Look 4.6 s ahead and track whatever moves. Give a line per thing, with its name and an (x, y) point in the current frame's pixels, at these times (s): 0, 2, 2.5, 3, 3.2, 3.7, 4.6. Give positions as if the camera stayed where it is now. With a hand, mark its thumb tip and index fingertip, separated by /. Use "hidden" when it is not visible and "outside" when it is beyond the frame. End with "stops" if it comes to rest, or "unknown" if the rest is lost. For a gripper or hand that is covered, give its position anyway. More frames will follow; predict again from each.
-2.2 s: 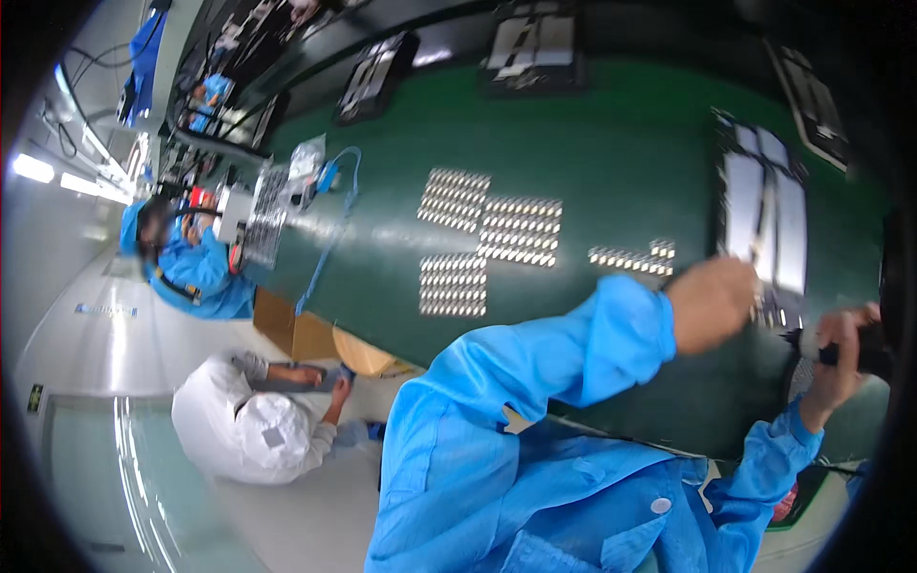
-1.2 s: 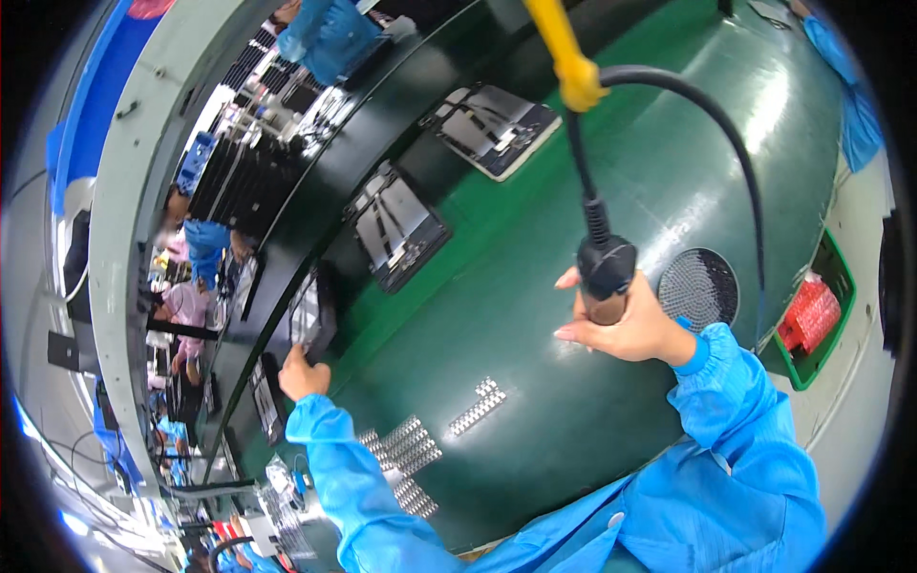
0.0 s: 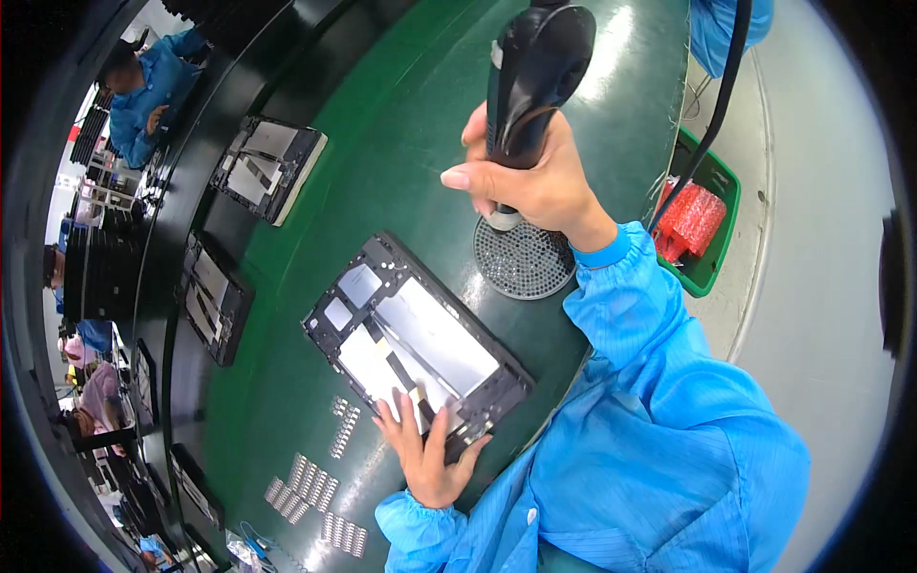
black electric screwdriver: (530, 100) hidden (279, 522) (238, 526) (231, 507) stops
open black tablet assembly: (415, 344) (424, 370) stops
left hand: (481, 439)/(448, 407) outside/(287, 572) (295, 512)/(291, 509) (287, 493)/(285, 488) stops

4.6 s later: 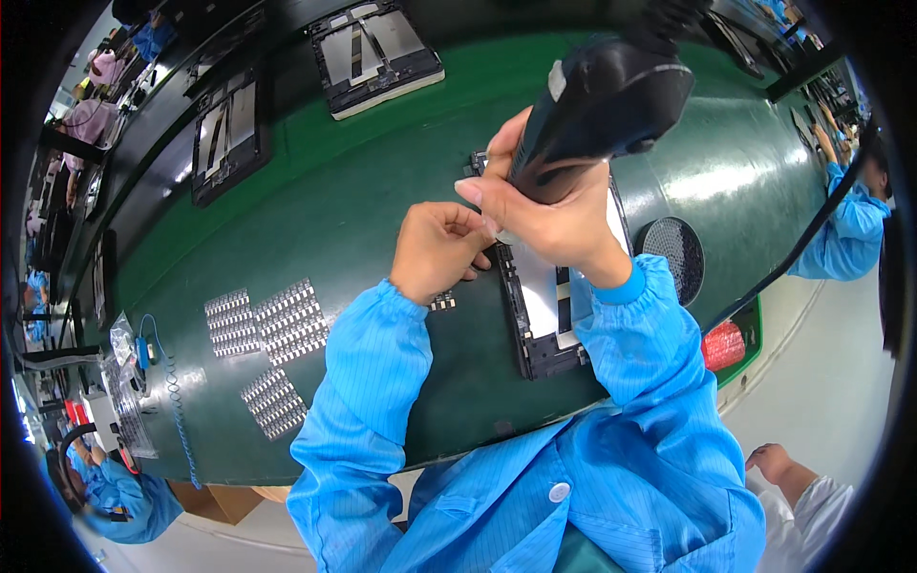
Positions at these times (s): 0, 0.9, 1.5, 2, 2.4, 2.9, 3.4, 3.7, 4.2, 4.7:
black electric screwdriver: (590, 122) (828, 190) (824, 181) (833, 159) (753, 116) (740, 118) (756, 139) (819, 160) (821, 167) (791, 127)
open black tablet assembly: (547, 272) (547, 272) (547, 272) (547, 272) (547, 272) (547, 272) (547, 272) (624, 245) (513, 28) (375, 37)
open black tablet assembly: (375, 57) (375, 57) (375, 57) (375, 57) (375, 57) (375, 57) (375, 57) (375, 57) (375, 57) (296, 71)
left hand: (492, 227)/(489, 235) (673, 195)/(661, 196) (702, 197)/(690, 196) (663, 192)/(652, 200) (636, 201)/(628, 211) (624, 209)/(620, 214) (623, 211)/(621, 215) (705, 345)/(712, 325) (563, 66)/(565, 38) (335, 82)/(348, 36)
right hand: (469, 192)/(491, 149) (801, 180)/(809, 172) (800, 175)/(803, 169) (795, 150)/(805, 135) (684, 139)/(702, 111) (667, 144)/(686, 117) (674, 164)/(698, 131) (769, 145)/(790, 127) (773, 164)/(790, 138) (792, 147)/(791, 137)

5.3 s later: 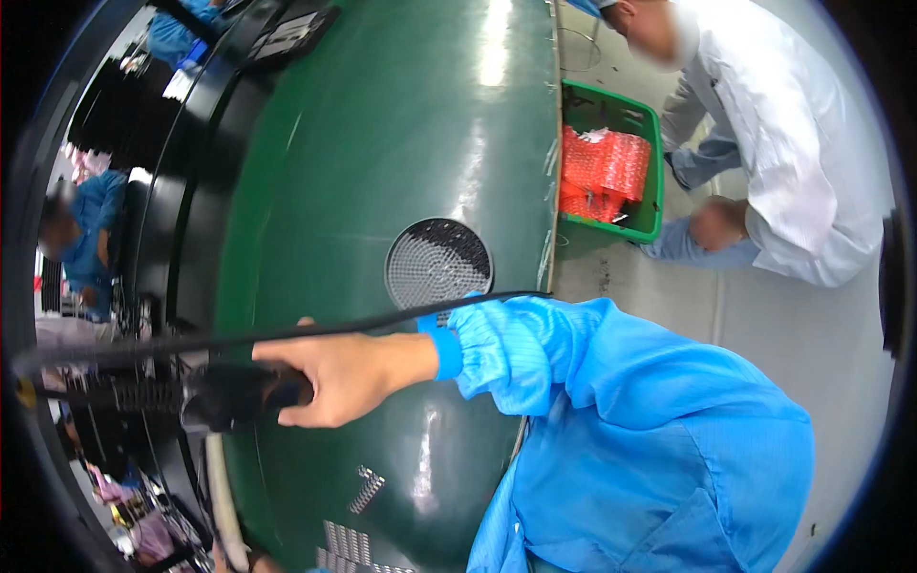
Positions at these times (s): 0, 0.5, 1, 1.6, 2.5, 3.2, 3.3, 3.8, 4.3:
black electric screwdriver: (244, 394) (356, 208) (328, 194) (323, 210) (297, 429) (284, 389) (283, 389) (286, 455) (253, 475)
open black tablet assembly: (222, 501) (382, 378) (373, 369) (368, 373) (391, 398) stops
left hand: (235, 547)/(218, 553) (427, 475)/(394, 459) (433, 443)/(399, 430) (440, 436)/(403, 427) (357, 506)/(344, 504) (306, 457)/(302, 452) (305, 454)/(301, 449) (319, 458)/(266, 429) (341, 449)/(285, 428)
right hand: (292, 421)/(261, 388) (313, 302)/(320, 258) (299, 292)/(298, 249) (301, 307)/(297, 268) (297, 434)/(259, 404) (289, 418)/(260, 377) (286, 418)/(257, 375) (291, 470)/(262, 426) (284, 512)/(257, 498)

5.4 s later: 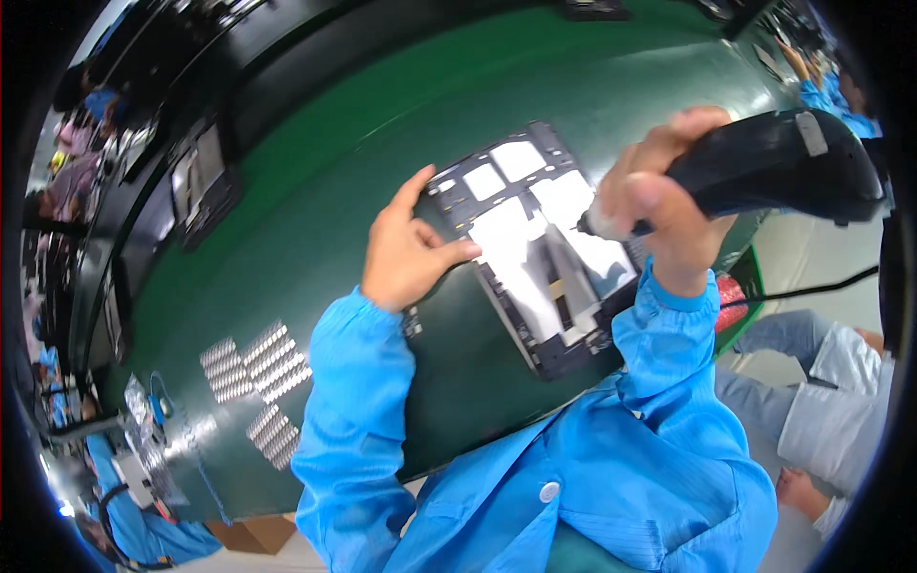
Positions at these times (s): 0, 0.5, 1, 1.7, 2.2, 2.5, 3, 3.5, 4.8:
black electric screwdriver: (745, 169) (748, 146) (730, 137) (662, 133) (641, 138) (598, 130) (536, 123) (526, 142) (694, 183)
left hand: (470, 249)/(427, 174) (478, 235)/(437, 154) (479, 232)/(437, 157) (478, 264)/(471, 220) (492, 263)/(489, 245) (453, 247)/(441, 235) (458, 245)/(447, 240) (507, 350)/(507, 334) (429, 318)/(421, 302)
right hand: (627, 182)/(666, 118) (679, 144)/(696, 127) (658, 145)/(680, 121) (518, 184)/(551, 114) (483, 203)/(518, 130) (448, 217)/(467, 154) (419, 209)/(434, 165) (418, 236)/(424, 193) (568, 223)/(606, 171)

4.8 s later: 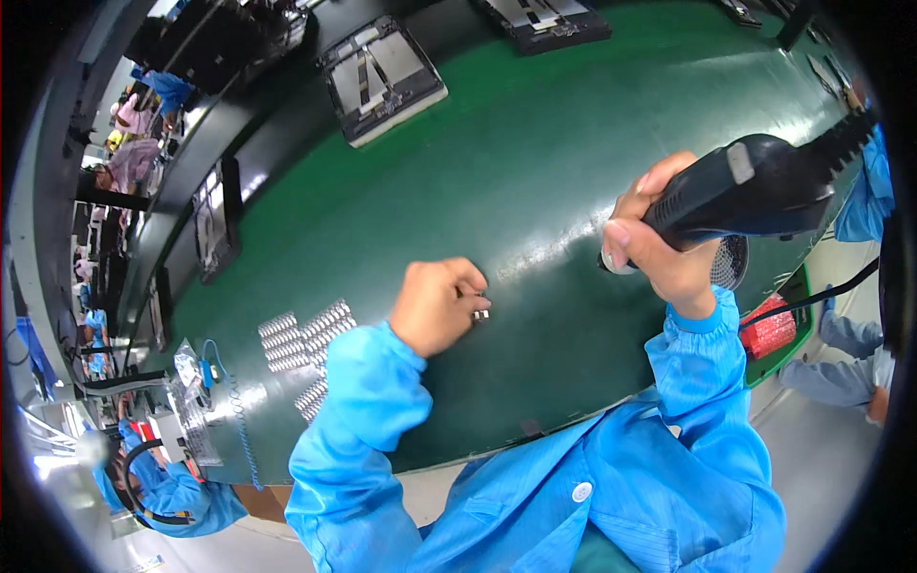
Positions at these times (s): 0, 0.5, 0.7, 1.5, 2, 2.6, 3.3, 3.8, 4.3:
black electric screwdriver: (724, 193) (684, 133) (639, 102) (686, 62) (804, 144) (783, 141) (807, 174) (673, 125) (611, 125)
open black tablet assembly: (545, 19) (545, 19) (545, 19) outside (585, 222) (611, 222) (568, 257) stops
left hand: (482, 303)/(477, 288) (504, 181)/(497, 175) (502, 86)/(500, 76) (517, 27)/outside (573, 355)/(587, 302) (580, 306)/(595, 293) (490, 267)/(485, 259) (500, 233)/(497, 226) (501, 237)/(493, 231)
right hand: (609, 223)/(644, 178) (645, 183)/(649, 147) (640, 158)/(653, 126) (691, 125)/(700, 90) (751, 131)/(763, 125) (731, 141)/(748, 129) (751, 157)/(774, 129) (521, 187)/(548, 131) (496, 187)/(512, 142)

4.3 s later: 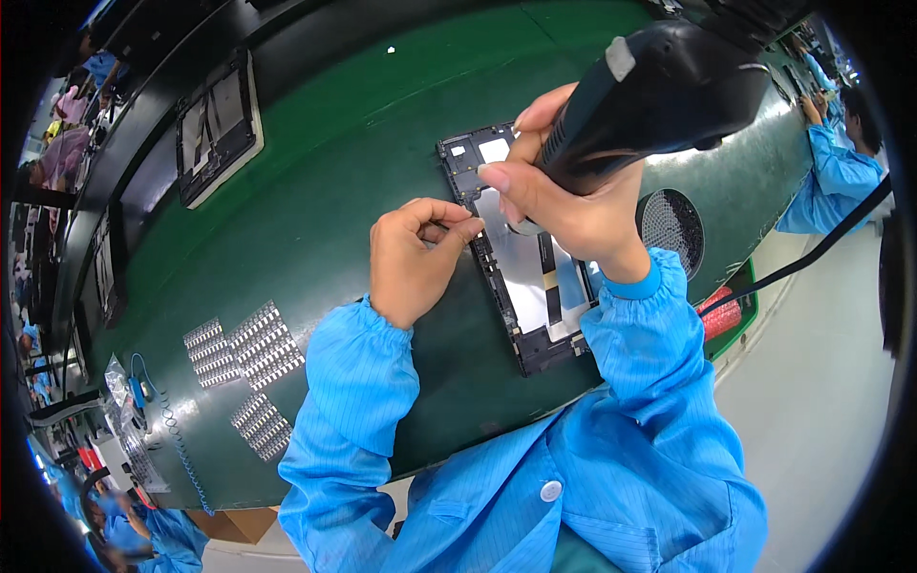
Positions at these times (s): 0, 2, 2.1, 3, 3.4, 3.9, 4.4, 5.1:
black electric screwdriver: (645, 112) (640, 179) (643, 180) (765, 155) (794, 151) (770, 135) (769, 138) (796, 155)
left hand: (474, 229)/(465, 222) (535, 242)/(530, 239) (535, 242)/(531, 239) (541, 243)/(528, 236) (495, 205)/(480, 205) (490, 203)/(474, 203) (482, 199)/(471, 201) (476, 212)/(470, 212)
right hand: (494, 171)/(523, 117) (578, 187)/(594, 151) (578, 190)/(593, 153) unknown

